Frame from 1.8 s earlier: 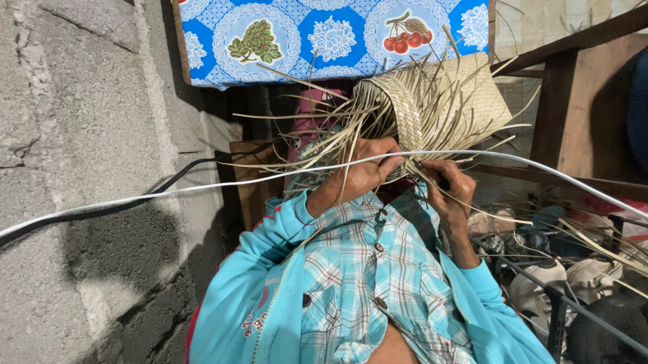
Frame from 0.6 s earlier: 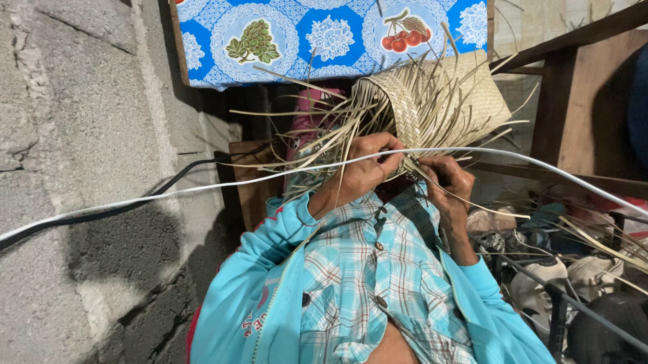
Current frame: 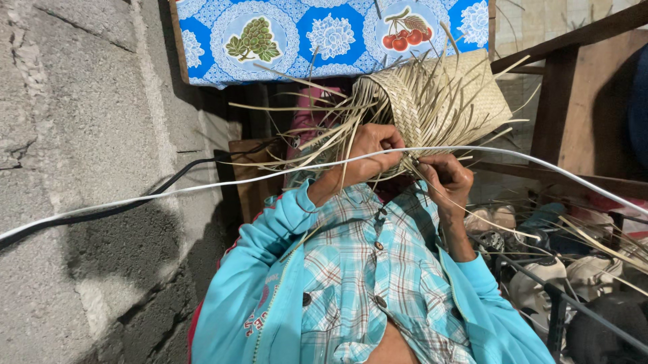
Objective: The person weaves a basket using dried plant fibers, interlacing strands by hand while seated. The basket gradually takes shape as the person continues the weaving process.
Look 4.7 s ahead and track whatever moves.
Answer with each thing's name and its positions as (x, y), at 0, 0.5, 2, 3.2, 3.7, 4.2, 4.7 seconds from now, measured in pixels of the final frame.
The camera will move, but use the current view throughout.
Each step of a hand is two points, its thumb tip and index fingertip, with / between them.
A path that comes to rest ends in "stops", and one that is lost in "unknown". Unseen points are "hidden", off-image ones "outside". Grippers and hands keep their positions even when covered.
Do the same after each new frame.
left hand: (399, 156)/(399, 155) (399, 157)/(396, 156) (397, 130)/(386, 132) (416, 158)/(409, 138) (431, 161)/(429, 131) (422, 159)/(419, 129) (418, 160)/(419, 134)
right hand: (423, 164)/(425, 160) (422, 165)/(423, 161) (436, 186)/(425, 161) (465, 205)/(462, 188) (438, 174)/(438, 161) (430, 168)/(431, 172) (436, 170)/(436, 169)

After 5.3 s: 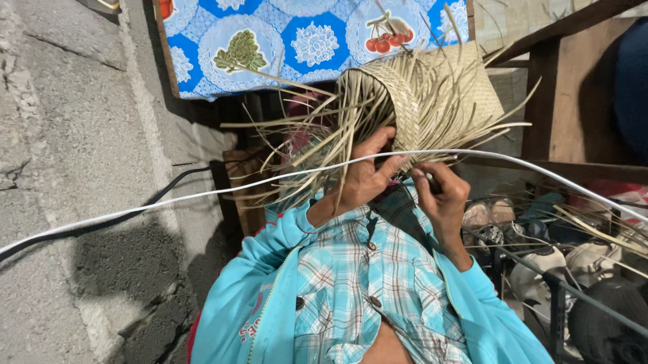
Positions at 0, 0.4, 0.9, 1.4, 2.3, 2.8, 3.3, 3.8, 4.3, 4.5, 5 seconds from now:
left hand: (407, 157)/(408, 138) (406, 153)/(407, 133) (406, 147)/(405, 130) (402, 145)/(403, 133) (390, 146)/(392, 135) (405, 145)/(407, 135) (388, 137)/(404, 135) (400, 148)/(401, 139) (406, 148)/(404, 146) (401, 149)/(405, 148) (401, 153)/(395, 139)
right hand: (416, 171)/(417, 166) (432, 181)/(431, 183) (437, 181)/(437, 175) (427, 173)/(428, 168) (421, 170)/(421, 164) (429, 176)/(422, 160) (426, 169)/(420, 158) (423, 173)/(419, 157) (426, 172)/(422, 162) (424, 167)/(423, 163) (417, 160)/(422, 157)

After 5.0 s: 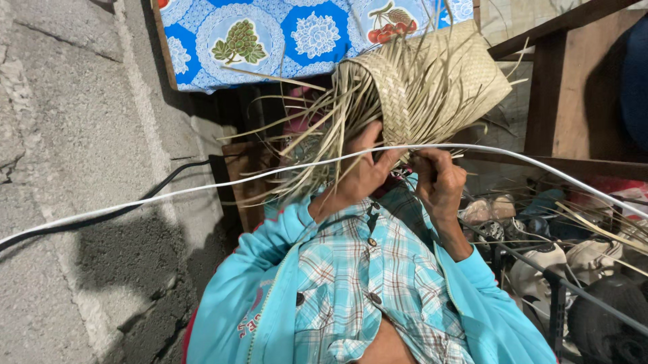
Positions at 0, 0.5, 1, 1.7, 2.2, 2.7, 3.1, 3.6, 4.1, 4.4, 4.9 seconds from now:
left hand: (401, 148)/(395, 134) (391, 154)/(405, 141) (437, 205)/(436, 202) (382, 154)/(378, 150) (389, 144)/(389, 141) (398, 147)/(396, 143) (396, 150)/(396, 147) (394, 152)/(396, 147) (399, 150)/(396, 146) (396, 148)/(399, 141) (392, 146)/(393, 142)
right hand: (417, 156)/(423, 152) (416, 159)/(423, 152) (409, 170)/(419, 152) (423, 153)/(424, 150) stops

